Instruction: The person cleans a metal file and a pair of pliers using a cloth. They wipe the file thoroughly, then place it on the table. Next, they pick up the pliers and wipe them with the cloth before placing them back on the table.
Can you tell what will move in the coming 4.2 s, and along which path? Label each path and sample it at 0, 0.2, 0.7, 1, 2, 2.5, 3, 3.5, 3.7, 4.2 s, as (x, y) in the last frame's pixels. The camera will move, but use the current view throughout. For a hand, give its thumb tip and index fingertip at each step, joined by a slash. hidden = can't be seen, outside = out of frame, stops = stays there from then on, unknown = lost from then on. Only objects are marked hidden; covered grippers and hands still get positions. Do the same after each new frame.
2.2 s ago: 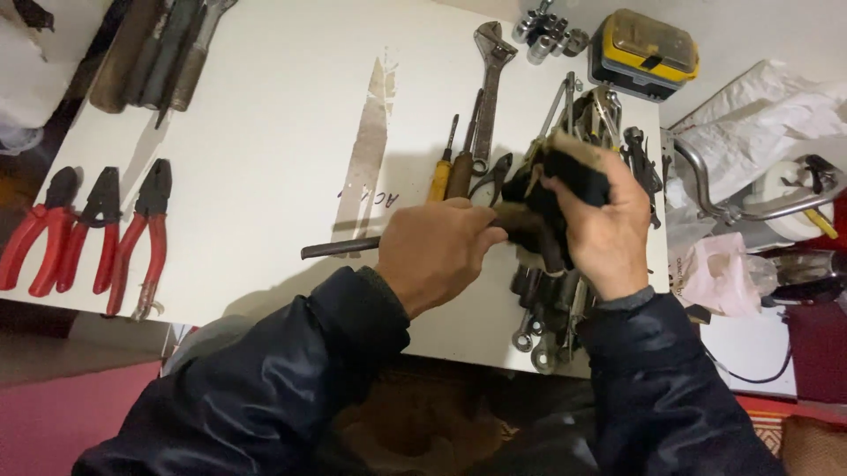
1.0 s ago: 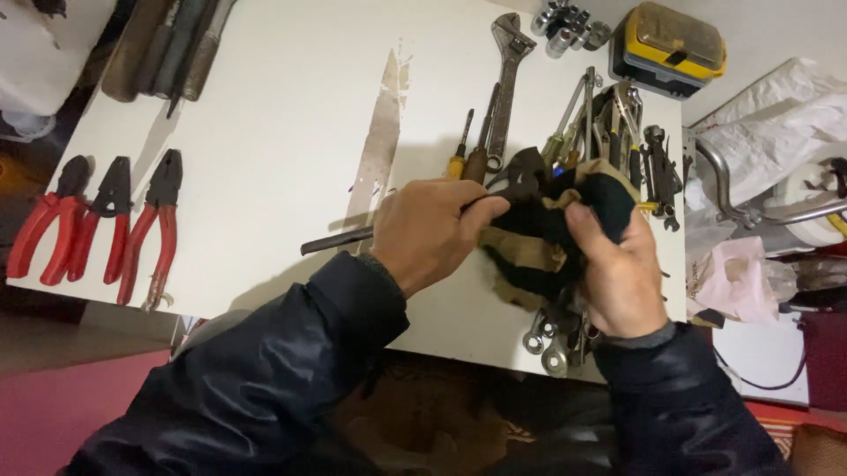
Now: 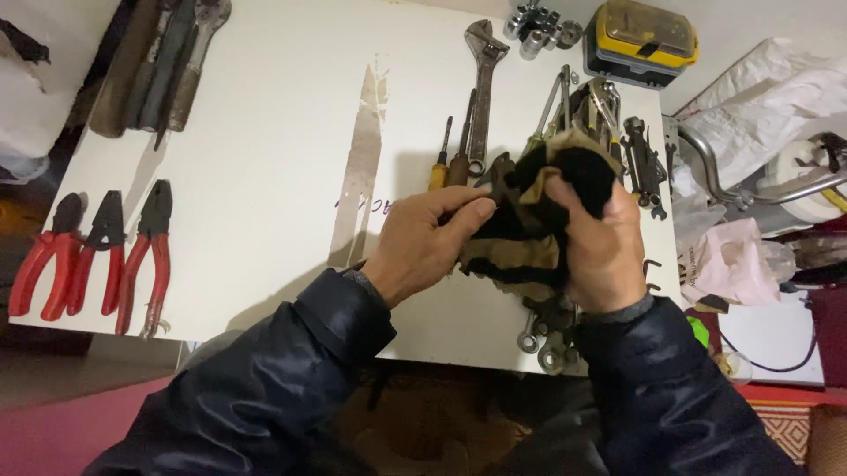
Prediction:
dark metal hammer: (503, 188) (535, 225) (494, 189) (503, 211) (528, 213) (496, 211) (486, 194) (496, 223) (479, 198) (494, 224)
black and tan cloth: (543, 212) (559, 189) (513, 234) (528, 222) (541, 179) (526, 227) (524, 224) (518, 210) (521, 210) (511, 213)
left hand: (489, 197)/(493, 200) (516, 226)/(513, 223) (483, 203)/(482, 191) (501, 216)/(495, 229) (507, 225)/(508, 223) (498, 218)/(492, 228) (477, 206)/(461, 228) (492, 238)/(482, 231) (466, 219)/(455, 209) (495, 243)/(485, 239)
right hand: (550, 169)/(548, 167) (544, 156)/(546, 159) (570, 222)/(531, 179) (554, 187)/(540, 158) (573, 149)/(552, 142) (529, 207)/(537, 177) (539, 215)/(537, 181) (509, 180)/(519, 150) (526, 196)/(534, 162) (507, 186)/(512, 157)

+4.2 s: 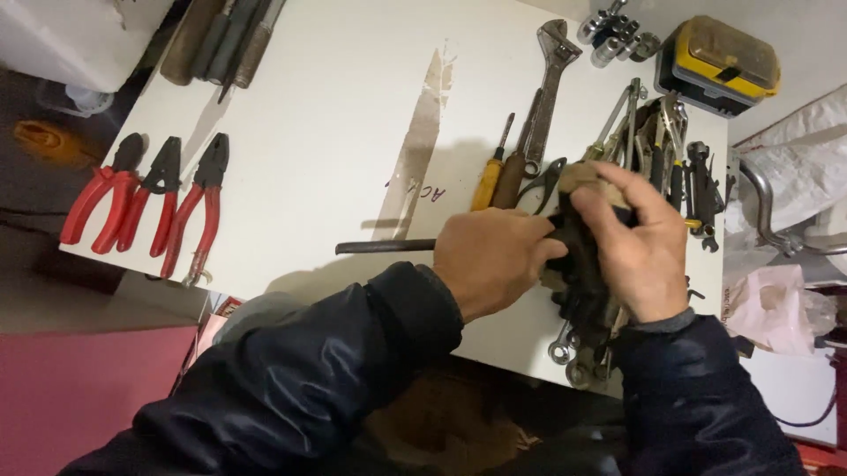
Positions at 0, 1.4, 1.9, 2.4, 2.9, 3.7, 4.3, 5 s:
dark metal hammer: (556, 230) (544, 227) (535, 178) (547, 214) (545, 174) (543, 167) (545, 163) (559, 174)
black and tan cloth: (577, 222) (582, 235) (586, 239) (587, 211) (591, 254) (571, 244) (569, 244) (570, 230)
left hand: (555, 249)/(542, 244) (551, 232)/(524, 241) (527, 202)/(511, 190) (549, 224)/(538, 212) (535, 195)/(522, 186) (536, 188)/(525, 179) (534, 185)/(522, 176) (545, 200)/(537, 195)
right hand: (579, 194)/(588, 165) (566, 235)/(588, 196) (586, 233)/(605, 189) (566, 207)/(593, 172) (573, 254)/(593, 217) (563, 246)/(588, 207) (563, 247)/(588, 210) (581, 224)/(609, 186)

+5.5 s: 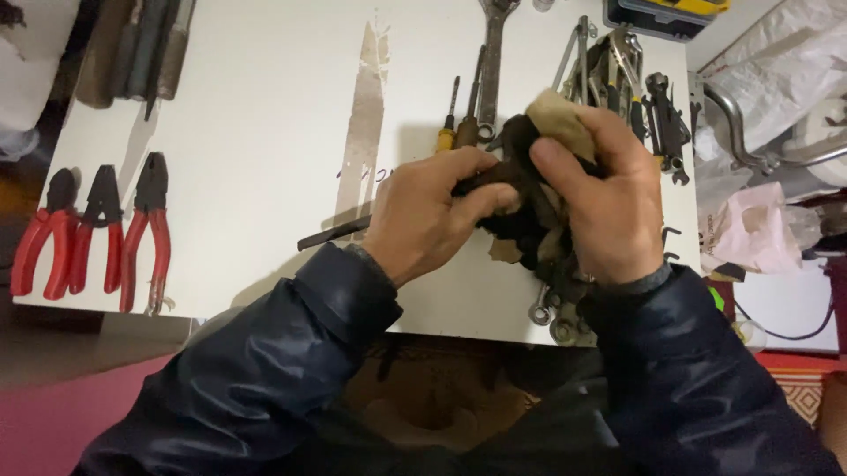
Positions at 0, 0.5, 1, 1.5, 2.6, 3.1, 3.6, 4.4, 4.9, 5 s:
dark metal hammer: (513, 177) (501, 125) (496, 119) (492, 122) hidden hidden hidden (496, 137) (512, 185) (507, 178)
black and tan cloth: (537, 178) (536, 191) (557, 170) (538, 151) (538, 190) (542, 204) (545, 217) (528, 183) (566, 157) (556, 168)
left hand: (506, 187)/(496, 169) (488, 162)/(487, 145) (482, 148)/(493, 168) (491, 161)/(496, 193) (497, 169)/(486, 207) (497, 197)/(505, 206) (477, 170)/(472, 208) (487, 175)/(482, 220) (493, 196)/(476, 243) (489, 188)/(467, 237)
right hand: (544, 147)/(554, 109) (576, 148)/(553, 110) (585, 130)/(581, 93) (537, 164)/(545, 134) (556, 183)/(567, 189) unknown

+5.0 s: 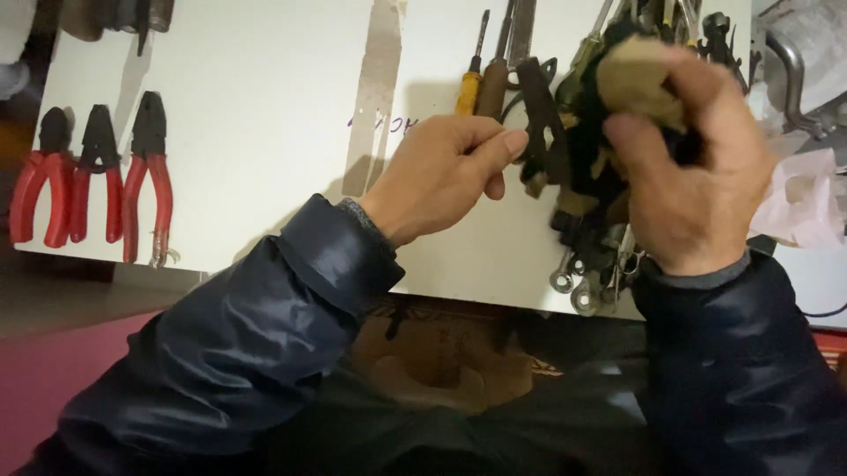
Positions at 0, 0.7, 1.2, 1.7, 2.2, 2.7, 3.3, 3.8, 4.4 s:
dark metal hammer: (543, 124) (557, 152) (558, 171) (535, 91) (552, 98) (532, 79) (527, 71) (556, 82) (523, 153)
black and tan cloth: (602, 112) (587, 124) (573, 146) (572, 137) (594, 142) (561, 140) (565, 112) (588, 133) (544, 87)
left hand: (520, 136)/(492, 192) (537, 160)/(505, 211) (542, 169)/(496, 212) (525, 132)/(498, 192) (526, 109)/(499, 177) (523, 107)/(503, 175) (521, 109)/(508, 161) (532, 135)/(526, 115) (484, 152)/(496, 147)
right hand: (623, 116)/(653, 63) (607, 89)/(615, 44) (571, 117)/(586, 61) (570, 155)/(582, 87) (644, 89)/(635, 48) (576, 118)/(598, 56) (564, 131)/(605, 55) (628, 88)/(629, 52) (557, 122)/(562, 55)

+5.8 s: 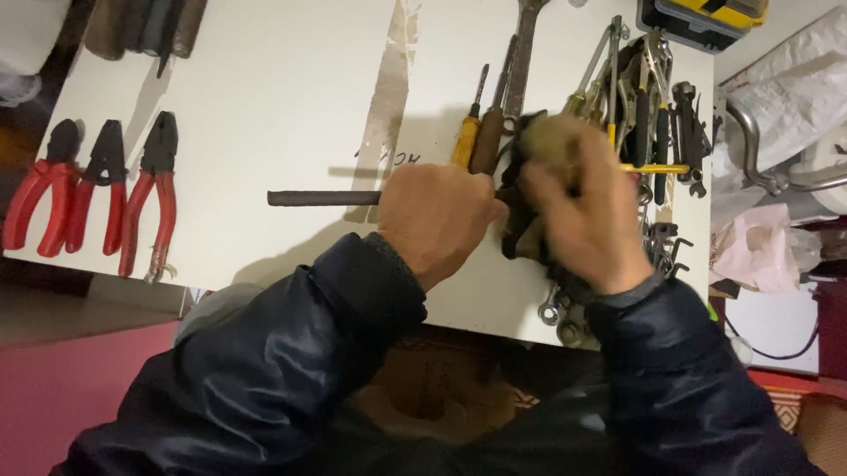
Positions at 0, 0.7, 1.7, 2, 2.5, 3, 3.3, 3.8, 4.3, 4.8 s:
dark metal hammer: (506, 201) (512, 201) (517, 132) (523, 130) (516, 146) (523, 142) (531, 113) (530, 145) (545, 112) (539, 148)
black and tan cloth: (540, 172) (554, 157) (514, 188) (511, 189) (539, 181) (534, 181) (532, 163) (546, 210) (537, 165) (549, 214)
left hand: (502, 203)/(460, 226) (508, 210)/(456, 225) (482, 173)/(447, 187) (469, 188)/(459, 194) (480, 171)/(462, 170) (494, 171)/(480, 164) (494, 174)/(481, 177) (497, 177)/(488, 173) (498, 180)/(496, 181) (501, 182)/(495, 177)
right hand: (538, 168)/(539, 130) (561, 162)/(568, 136) (511, 186)/(521, 151) (517, 196)/(521, 154) (531, 171)/(569, 116) (517, 183)/(553, 97) (515, 173)/(583, 90) (536, 180)/(547, 140) (511, 191)/(582, 103) (516, 188)/(545, 137)

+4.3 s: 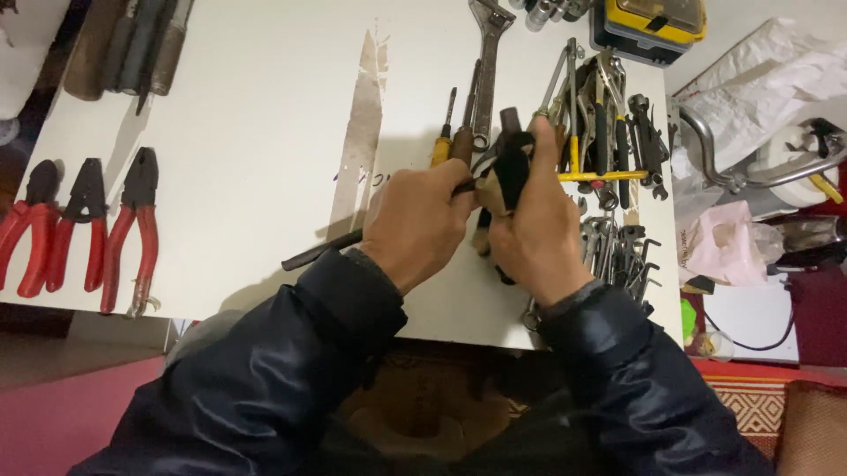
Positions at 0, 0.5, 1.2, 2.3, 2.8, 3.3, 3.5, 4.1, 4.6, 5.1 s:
dark metal hammer: (508, 130) (506, 162) (513, 159) (530, 158) (514, 131) (520, 152) (516, 161) (522, 180) (503, 210) (526, 193)
black and tan cloth: (506, 178) (520, 223) (529, 226) (558, 233) (518, 189) (561, 183) (586, 157) (566, 187) (537, 184) (566, 179)
left hand: (470, 194)/(469, 195) (472, 196)/(467, 192) (478, 194)/(472, 186) (485, 173)/(481, 219) (477, 175)/(471, 215) (488, 170)/(487, 187) (488, 180)/(471, 209) (495, 188)/(492, 211) (489, 205)/(491, 225) (499, 198)/(488, 227)
right hand: (484, 203)/(541, 119) (487, 201)/(512, 152) (515, 207)/(517, 165) (513, 184)/(551, 106) (485, 195)/(525, 131) (574, 133)/(559, 120) (581, 153)/(570, 112) (564, 135)/(558, 124) (502, 160)/(512, 160) (547, 167)/(522, 139)

